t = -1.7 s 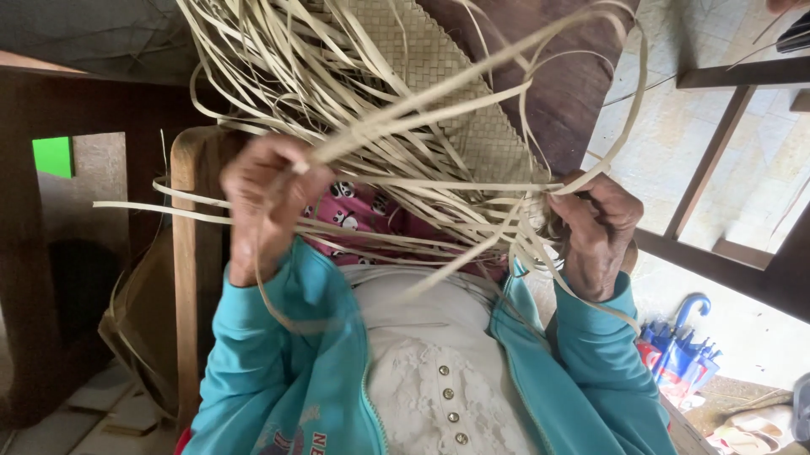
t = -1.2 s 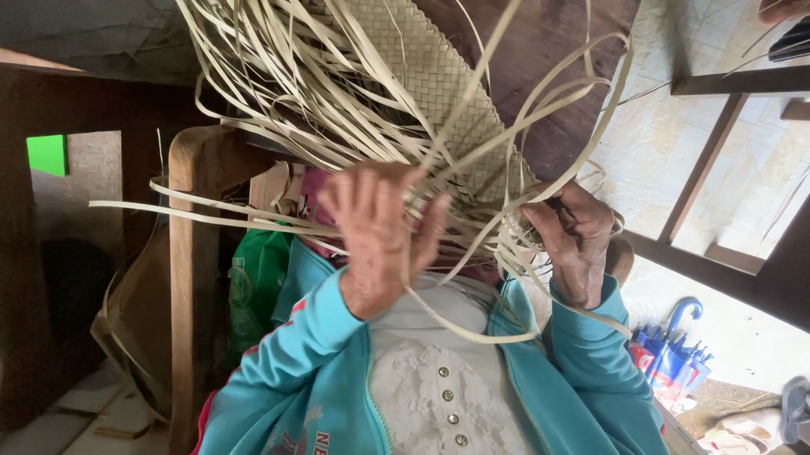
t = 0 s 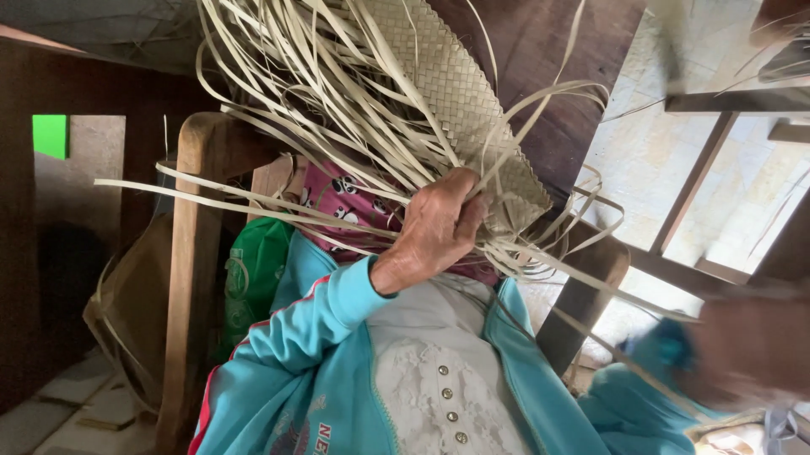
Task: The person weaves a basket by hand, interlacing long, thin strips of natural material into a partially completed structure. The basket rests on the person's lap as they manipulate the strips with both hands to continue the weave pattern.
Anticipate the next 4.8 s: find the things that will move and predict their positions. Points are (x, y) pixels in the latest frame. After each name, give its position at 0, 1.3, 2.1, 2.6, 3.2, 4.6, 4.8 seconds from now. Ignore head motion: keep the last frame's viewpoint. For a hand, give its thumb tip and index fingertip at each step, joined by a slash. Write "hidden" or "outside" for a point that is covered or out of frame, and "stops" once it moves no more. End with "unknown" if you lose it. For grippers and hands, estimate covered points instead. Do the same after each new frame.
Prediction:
partly woven straw basket with loose strips: (428, 111) (451, 112) (453, 119) (448, 121) (451, 126) (439, 132) (441, 130)
left hand: (477, 197)/(469, 216) (514, 216)/(480, 227) (522, 220)/(508, 213) (522, 216)/(517, 213) (529, 229)/(517, 240) (227, 191)/(229, 176) (150, 164)/(133, 157)
right hand: (778, 344)/(786, 351) (746, 437)/(741, 453) (534, 229)/(528, 221) (529, 224)/(520, 227) (531, 223)/(523, 234) (530, 223)/(531, 226) (527, 220)/(528, 225)

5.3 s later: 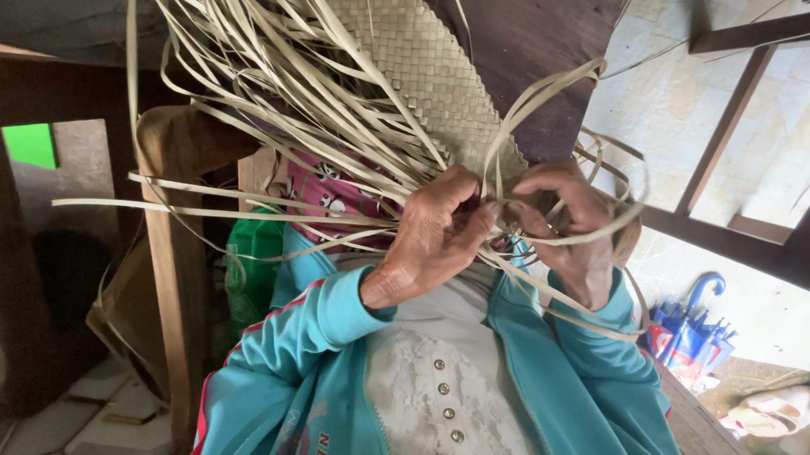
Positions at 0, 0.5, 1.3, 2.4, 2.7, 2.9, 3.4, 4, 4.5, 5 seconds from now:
partly woven straw basket with loose strips: (415, 104) (431, 101) (436, 94) (442, 97) (449, 97) (447, 95) (448, 98) (435, 96) (428, 95) (443, 93)
left hand: (490, 205)/(486, 214) (509, 200)/(503, 209) (514, 196)/(515, 187) (501, 202)/(504, 207) (507, 207)/(517, 198) (513, 209)/(527, 195) (511, 206)/(525, 201) (516, 214)/(516, 212) (508, 195)/(509, 204) (534, 212)/(528, 192)
right hand: (520, 196)/(521, 191) (527, 229)/(525, 226) (520, 164)/(516, 171) (549, 191)/(540, 177) (530, 211)/(533, 186) (537, 211)/(536, 206) (532, 227)/(531, 220) (530, 197)/(545, 184) (551, 240)/(542, 246) (546, 201)/(547, 205)

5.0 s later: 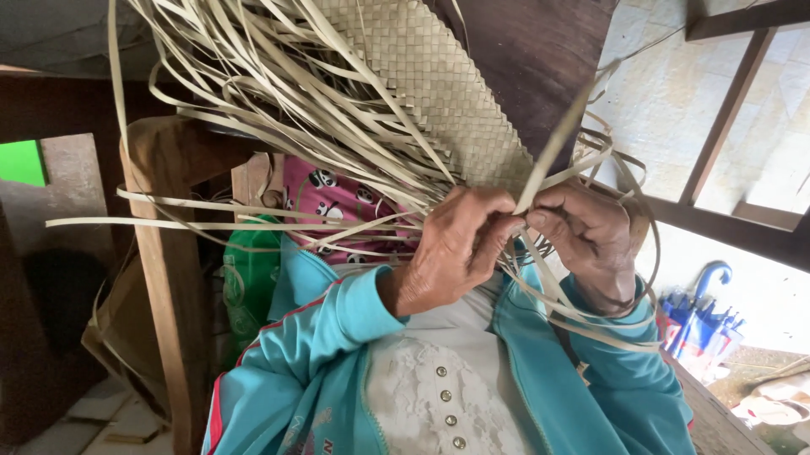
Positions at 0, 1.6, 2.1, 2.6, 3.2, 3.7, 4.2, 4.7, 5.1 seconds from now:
left hand: (523, 220)/(515, 200) (108, 77)/(31, 81) (504, 199)/(482, 207) (501, 198)/(496, 209) (508, 200)/(508, 211) (511, 191)/(514, 205) (510, 247)/(513, 233) (504, 216)/(502, 206) (505, 205)/(502, 208)
right hand: (534, 206)/(536, 210) (505, 211)/(517, 220) (507, 227)/(514, 217) (517, 219)/(512, 210) (524, 216)/(524, 214) (524, 207)/(521, 218) (530, 212)/(521, 211) (523, 209)/(521, 215) (539, 206)/(543, 185)

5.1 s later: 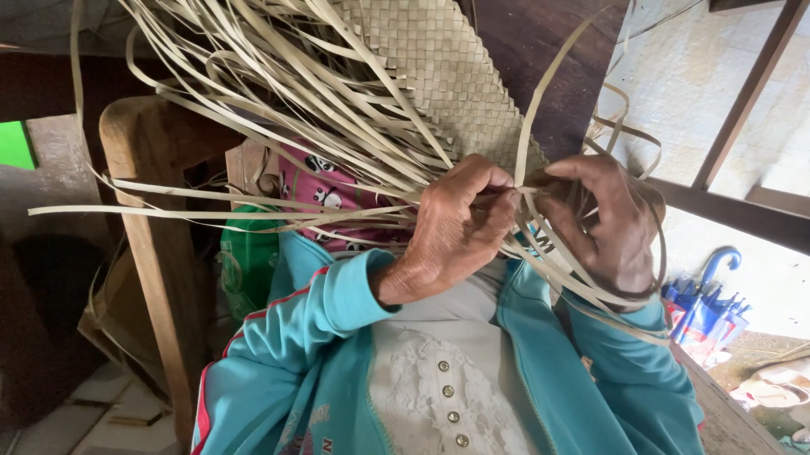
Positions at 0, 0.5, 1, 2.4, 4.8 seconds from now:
partly woven straw basket with loose strips: (428, 90) (424, 89) (426, 85) (424, 83) (427, 62)
left hand: (510, 190)/(508, 193) (503, 197)/(509, 203) (511, 189)/(514, 189) (508, 191)/(520, 196) (525, 164)/(520, 179)
right hand: (547, 191)/(552, 168) (552, 183)/(534, 186) (514, 157)/(510, 165) (518, 227)/(526, 206) outside

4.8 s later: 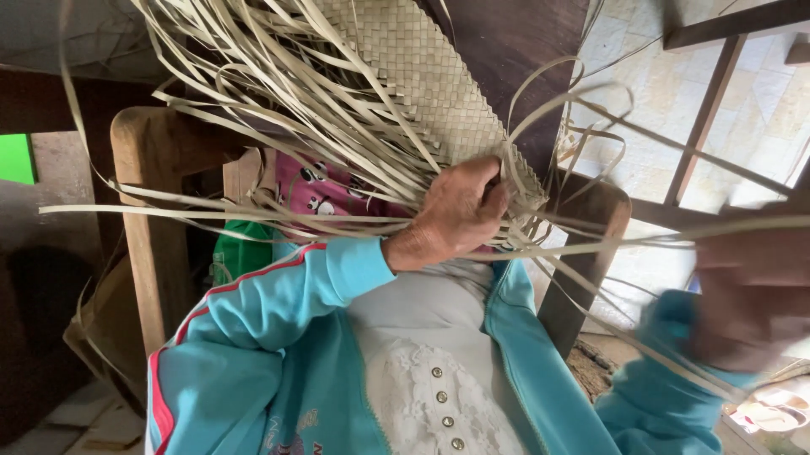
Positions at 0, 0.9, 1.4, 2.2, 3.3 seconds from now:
partly woven straw basket with loose strips: (415, 99) (414, 102) (412, 108) (417, 113) (417, 117)
left hand: (504, 185)/(499, 198) (525, 198)/(524, 188) (519, 191)/(526, 190) (520, 199)/(528, 188) (502, 190)/(503, 203)
right hand: (768, 203)/(757, 213) (535, 194)/(525, 198) (536, 210)/(523, 207) (511, 213)/(518, 218) (520, 211)/(519, 208)

